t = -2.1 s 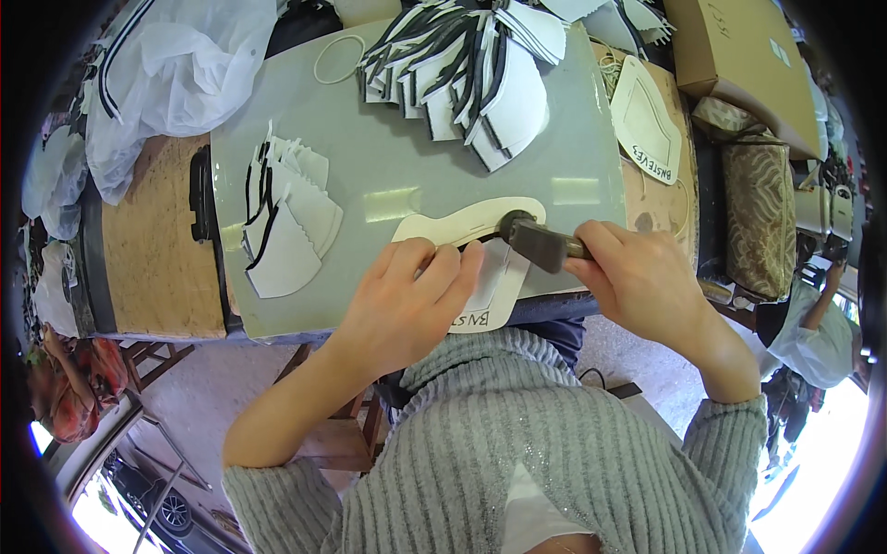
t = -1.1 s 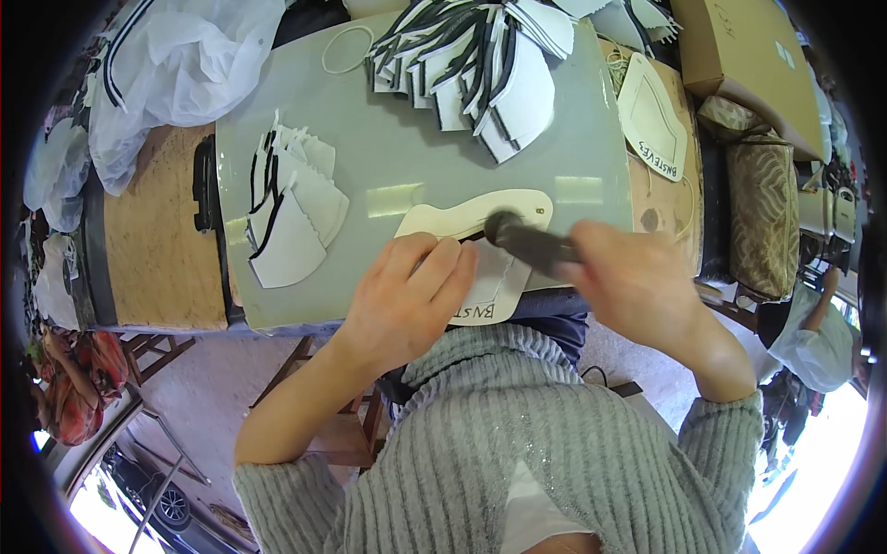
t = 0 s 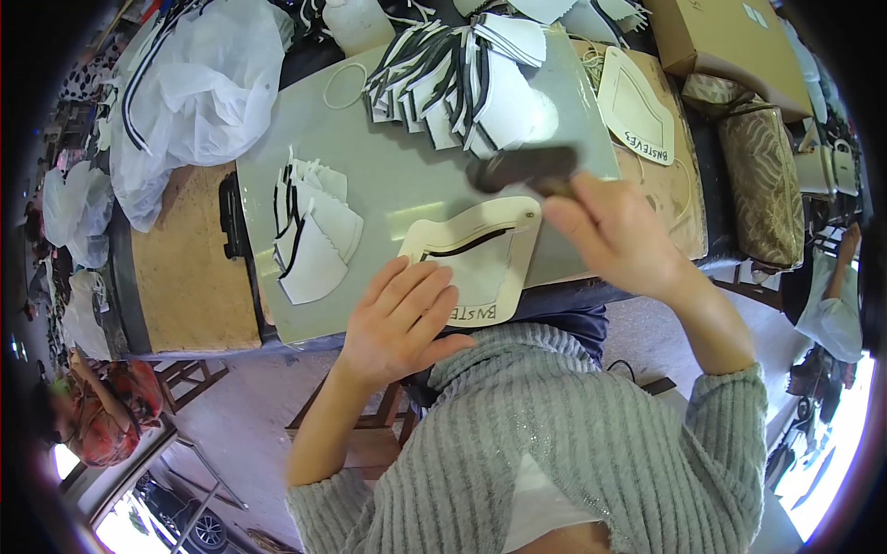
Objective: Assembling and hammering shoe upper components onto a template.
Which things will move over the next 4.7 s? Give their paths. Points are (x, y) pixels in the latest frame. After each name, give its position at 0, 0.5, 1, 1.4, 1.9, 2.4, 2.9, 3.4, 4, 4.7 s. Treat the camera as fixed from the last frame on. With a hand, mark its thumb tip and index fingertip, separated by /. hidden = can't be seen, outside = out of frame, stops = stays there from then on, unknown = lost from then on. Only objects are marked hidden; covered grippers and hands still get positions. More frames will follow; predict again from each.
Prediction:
wooden-handled cobbler's hammer: (552, 187) (533, 192) (519, 189) (531, 189) (595, 188) (580, 184) (578, 183) (569, 188) (565, 194) (580, 184)
cream template marked BNSTEVE3: (474, 263) (471, 261) (445, 247) (461, 263) stops
white shoe upper piece with black trim: (474, 271) (478, 261) (468, 239) (294, 268) (310, 242) (308, 192) (301, 173) (294, 183) (287, 195) (287, 195)
white shoe upper piece with black trim: (514, 37) (514, 37) (514, 37) (514, 37) (514, 37) (514, 37) (514, 37) (514, 37) (536, 31) (477, 299)
left hand: (466, 325)/(450, 297) (504, 281)/(453, 272) (469, 260)/(457, 262) (240, 254)/(267, 284) (330, 256)/(273, 230) (344, 215)/(288, 133) (328, 193)/(262, 159) (420, 56)/(379, 11) (519, 43)/(519, 13) (470, 317)/(469, 307)
right hand: (541, 217)/(568, 206) (524, 214)/(531, 223) (506, 211)/(523, 215) (512, 209)/(523, 214) (568, 193)/(565, 202) (559, 191)/(558, 201) (558, 196)/(556, 200) (549, 207)/(553, 209) (551, 222)/(550, 219) (559, 201)/(559, 204)

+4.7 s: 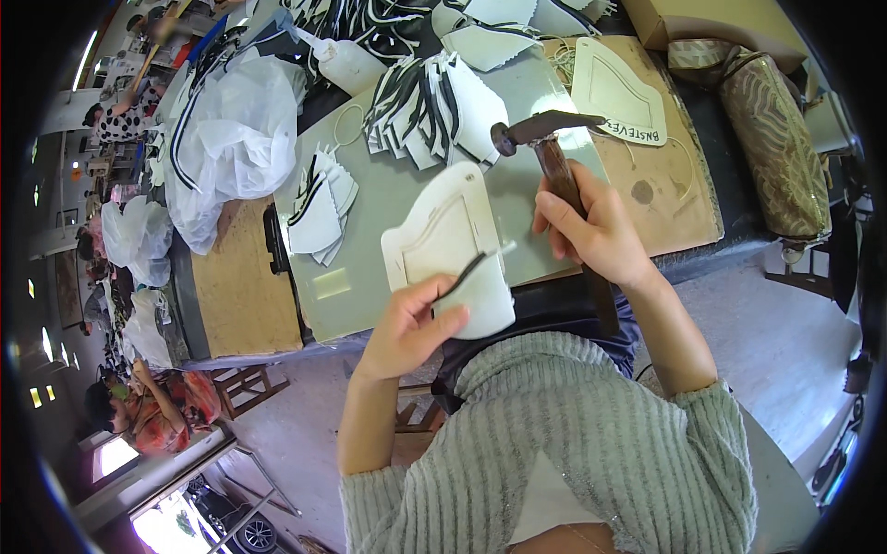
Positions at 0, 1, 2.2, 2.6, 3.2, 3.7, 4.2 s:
wooden-handled cobbler's hammer: (559, 180) (535, 207) (504, 214) (497, 221) (494, 227) (489, 227) (546, 229)
cream template marked BNSTEVE3: (441, 242) (467, 256) (468, 259) (458, 259) (458, 257) (461, 251) (467, 244)
white shoe upper piece with black trim: (475, 298) (462, 247) (461, 249) (453, 252) (454, 254) (455, 249) (468, 244)
left hand: (467, 313)/(469, 305) (455, 262)/(443, 249) (457, 259)/(440, 250) (435, 265)/(415, 268) (434, 260)/(414, 264) (471, 316)/(458, 278) (485, 323)/(477, 278)
right hand: (538, 199)/(543, 202) (513, 230)/(522, 227) (495, 233)/(490, 234) (490, 243)/(489, 241) (492, 249)/(488, 238) (492, 251)/(486, 235) (549, 251)/(565, 238)

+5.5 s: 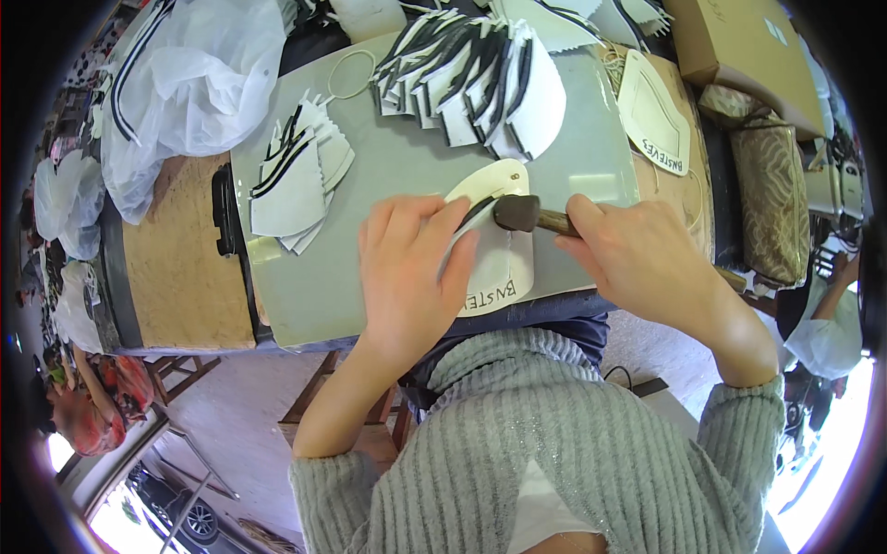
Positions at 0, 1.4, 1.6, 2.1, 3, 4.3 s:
wooden-handled cobbler's hammer: (547, 219) (558, 212) (561, 211) (559, 214) (561, 205) (547, 219)
left hand: (471, 249)/(468, 218) (473, 246)/(475, 220) (474, 255)/(482, 224) (477, 252)/(484, 222) (479, 247)/(484, 216) (452, 252)/(455, 224)
right hand: (563, 244)/(594, 234) (571, 234)/(602, 217) (571, 234)/(602, 218) (572, 236)/(602, 221) (566, 228)/(599, 217) (554, 242)/(586, 225)

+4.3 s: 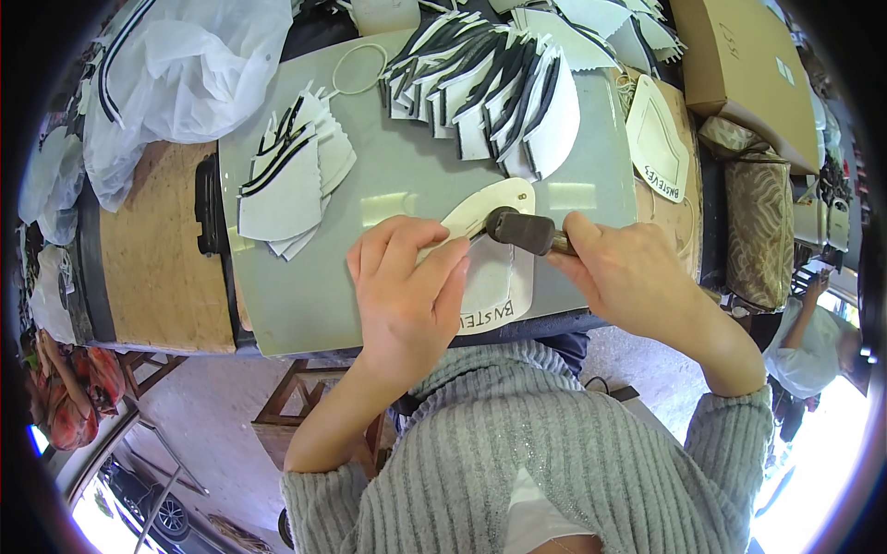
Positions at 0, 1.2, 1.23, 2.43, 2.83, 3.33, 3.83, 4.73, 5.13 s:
wooden-handled cobbler's hammer: (549, 238) (546, 240) (548, 239) (538, 246) (526, 254) (530, 253) (528, 257) (513, 263) (515, 260)
left hand: (451, 265)/(457, 237) (449, 275)/(455, 246) (451, 277)/(457, 249) (439, 278)/(446, 257) (448, 292)/(450, 267) (445, 291)/(450, 266) (430, 286)/(440, 270) stops
right hand: (554, 263)/(587, 248) (552, 265)/(583, 252) (552, 265)/(584, 252) (547, 274)/(578, 257) (536, 276)/(569, 259) (536, 277)/(570, 257) (536, 280)/(571, 262) (521, 284)/(558, 263) (524, 281)/(559, 264)

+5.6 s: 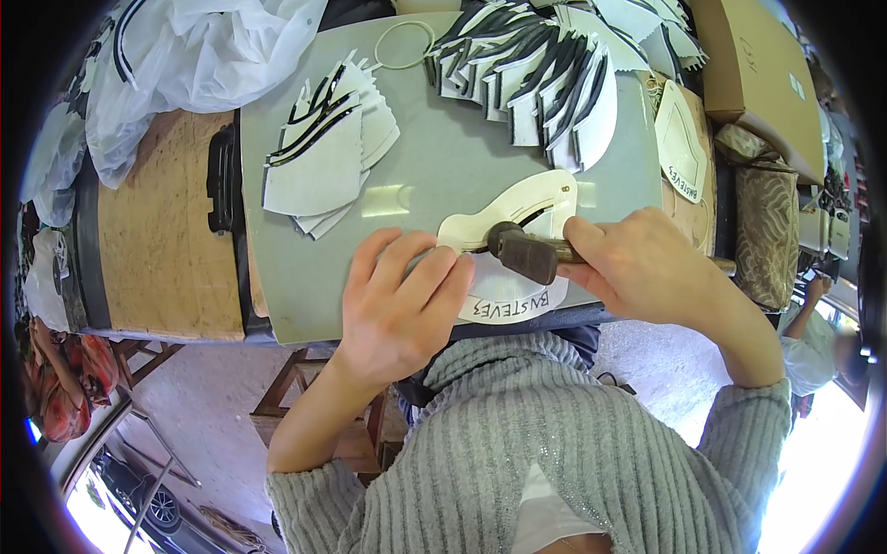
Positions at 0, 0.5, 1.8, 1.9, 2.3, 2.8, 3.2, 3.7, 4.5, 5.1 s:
wooden-handled cobbler's hammer: (552, 252) (540, 265) (650, 217) (592, 234) (584, 225) (626, 211) (617, 239) (611, 227) (607, 225) (604, 232)
cream template marked BNSTEVE3: (513, 252) (511, 251) (504, 253) (507, 252) (502, 251) (525, 266) (553, 280) (542, 280) stops
white shoe upper piece with black trim: (506, 277) (510, 268) (501, 259) (504, 258) (500, 258) (525, 273) (541, 281) (535, 282) (458, 278) (446, 159)
left hand: (453, 282)/(465, 264) (456, 282)/(463, 262) (444, 246)/(437, 227) (444, 247)/(438, 221) (439, 243)/(435, 212) (461, 267)/(459, 243) (557, 296)/(572, 284) (568, 285)/(571, 272) (465, 220)/(476, 231) (453, 163)/(462, 103)
right hand: (561, 274)/(593, 250) (549, 283)/(582, 262) (609, 243)/(638, 239) (601, 251)/(630, 248) (586, 251)/(614, 247) (610, 225)/(602, 247) (602, 242)/(597, 257) (597, 234)/(594, 253) (593, 234)/(594, 254) (593, 238)/(587, 251)

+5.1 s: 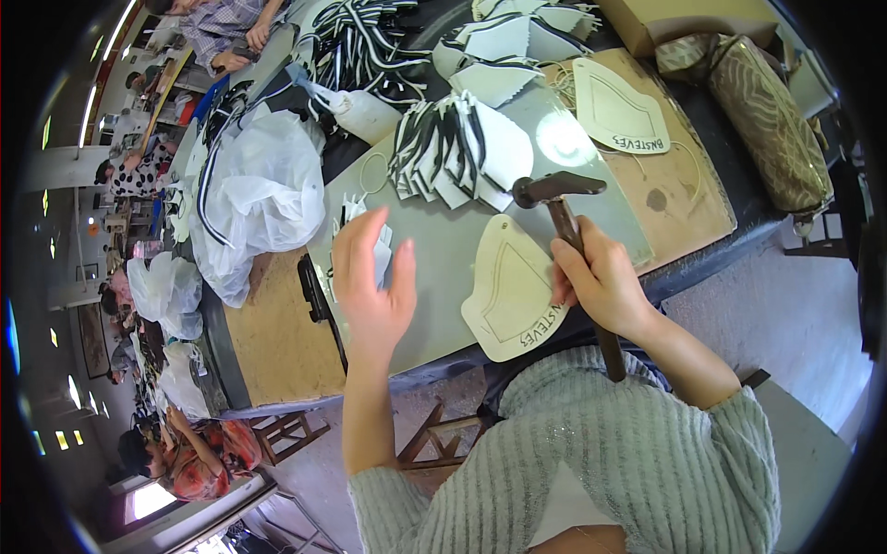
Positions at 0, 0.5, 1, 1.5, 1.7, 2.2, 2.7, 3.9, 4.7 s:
wooden-handled cobbler's hammer: (567, 233) (562, 232) (557, 232) (559, 229) (558, 230) (558, 231) (559, 232) (546, 168) (575, 213)
white shoe upper piece with black trim: (504, 147) (504, 147) (504, 147) (504, 147) (504, 147) (504, 147) (494, 153) (487, 178) (478, 232)
left hand: (414, 241)/(395, 208) (506, 148)/(493, 99) (499, 157)/(483, 120) (478, 172)/(465, 131) (479, 175)/(461, 139) (478, 173)/(461, 142) (482, 173)/(464, 156) (445, 220)/(452, 179) (474, 241)/(481, 226)

